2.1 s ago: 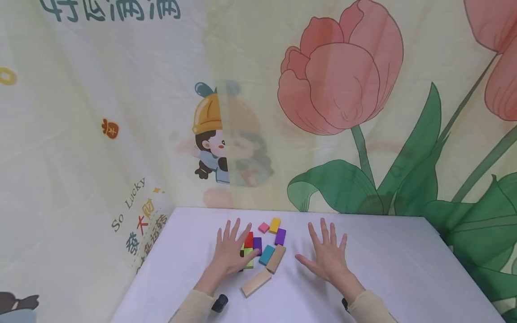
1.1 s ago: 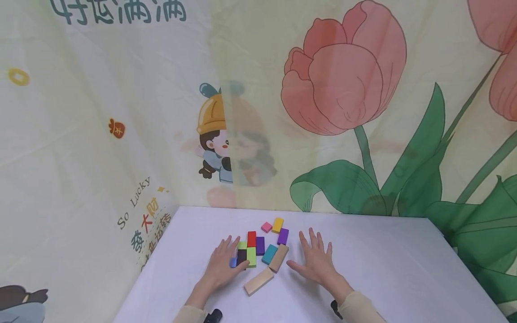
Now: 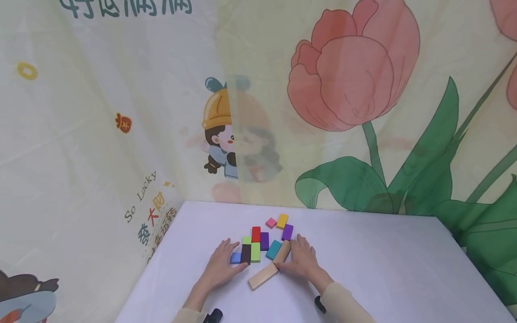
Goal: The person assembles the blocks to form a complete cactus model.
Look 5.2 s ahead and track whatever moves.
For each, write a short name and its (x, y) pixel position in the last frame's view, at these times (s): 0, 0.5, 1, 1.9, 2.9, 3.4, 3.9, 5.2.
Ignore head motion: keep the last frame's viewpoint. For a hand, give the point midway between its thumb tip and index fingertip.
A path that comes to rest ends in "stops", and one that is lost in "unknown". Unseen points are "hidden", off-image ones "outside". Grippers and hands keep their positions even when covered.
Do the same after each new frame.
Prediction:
light wooden plank block: (263, 275) (263, 275) (263, 275) (264, 276) (270, 281) (273, 283) (273, 283) (299, 251)
darker wooden plank block: (283, 252) (283, 252) (283, 254) (295, 259) (316, 288) (317, 291) stops
left hand: (242, 254) (246, 267) (254, 281) (257, 285) (265, 291) (271, 284) (273, 284) (299, 251)
right hand: (282, 253) (282, 254) (283, 256) (296, 263) (315, 290) (316, 294) (315, 295) (338, 277)

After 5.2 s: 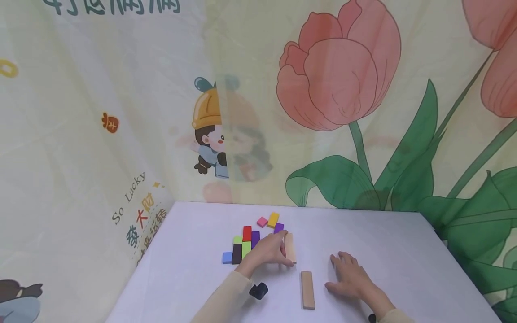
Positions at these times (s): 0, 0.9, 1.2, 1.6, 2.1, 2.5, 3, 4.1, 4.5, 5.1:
light wooden plank block: (290, 249) (297, 250) (299, 251) (302, 255) (304, 259) (304, 261) (305, 265) (302, 269) stops
darker wooden plank block: (307, 290) (307, 290) (307, 290) (307, 290) (307, 290) (308, 295) (307, 300) (304, 305) stops
left hand: (290, 249) (297, 250) (298, 247) (301, 250) (304, 255) (303, 257) (303, 262) (301, 267) (299, 269) (295, 278)

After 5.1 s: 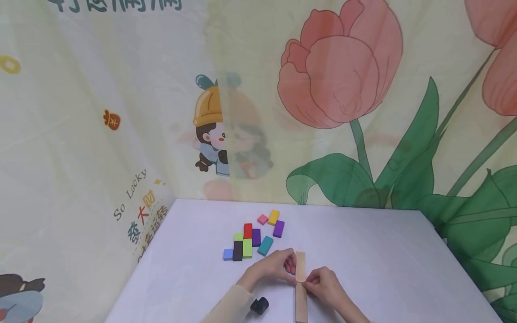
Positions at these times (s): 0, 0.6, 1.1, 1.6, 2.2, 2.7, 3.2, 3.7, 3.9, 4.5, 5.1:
left hand: (296, 275) (297, 281) (296, 281) (276, 258) (295, 280) (296, 281) (297, 282) (296, 282) (296, 280) (272, 260) (263, 257)
right hand: (303, 287) (304, 287) (304, 286) (305, 276) (303, 280) (303, 281) (304, 282) (304, 282) (304, 282) (302, 253) (284, 230)

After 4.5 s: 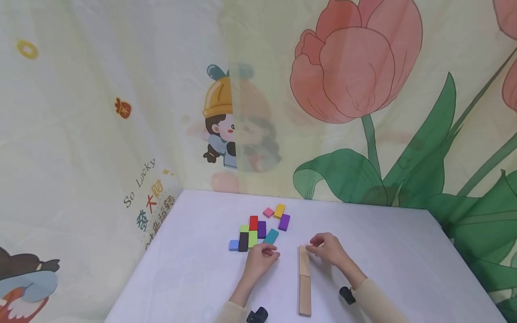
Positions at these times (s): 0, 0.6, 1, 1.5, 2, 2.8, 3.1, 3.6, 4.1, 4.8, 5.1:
bright purple block: (284, 222) (284, 222) (284, 222) (288, 221) (301, 228) (302, 233) (302, 236) stops
right hand: (307, 247) (290, 223) (286, 223) (290, 223) (303, 230) (305, 230) (304, 233) (304, 236) (304, 236) (302, 230) (291, 216)

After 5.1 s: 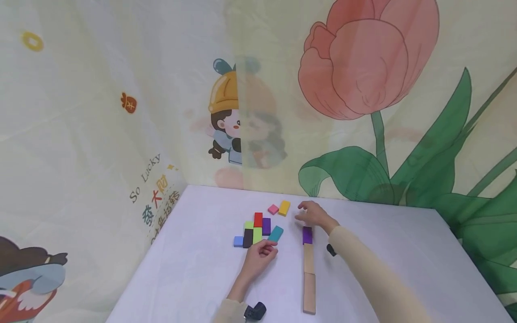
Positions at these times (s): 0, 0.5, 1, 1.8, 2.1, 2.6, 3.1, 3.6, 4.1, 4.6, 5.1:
yellow block: (284, 207) (283, 207) (283, 209) (294, 208) (301, 209) (303, 210) (305, 213) (306, 217) stops
left hand: (276, 248) (278, 251) (281, 261) (281, 261) (281, 262) (281, 262) (281, 261) (281, 262) (281, 261) (302, 245) (305, 243)
right hand: (296, 214) (281, 208) (282, 211) (294, 209) (301, 210) (304, 211) (306, 214) (305, 214) (305, 217) stops

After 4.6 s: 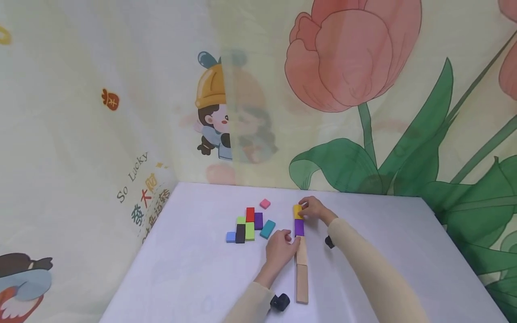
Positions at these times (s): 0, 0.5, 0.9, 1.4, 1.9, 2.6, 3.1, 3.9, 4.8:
left hand: (294, 238) (297, 236) (295, 227) (295, 220) (295, 220) (293, 222) (294, 232) (294, 221) (295, 220)
right hand: (298, 210) (299, 210) (301, 213) (301, 217) (301, 218) (302, 219) (302, 230) (302, 221) (302, 221)

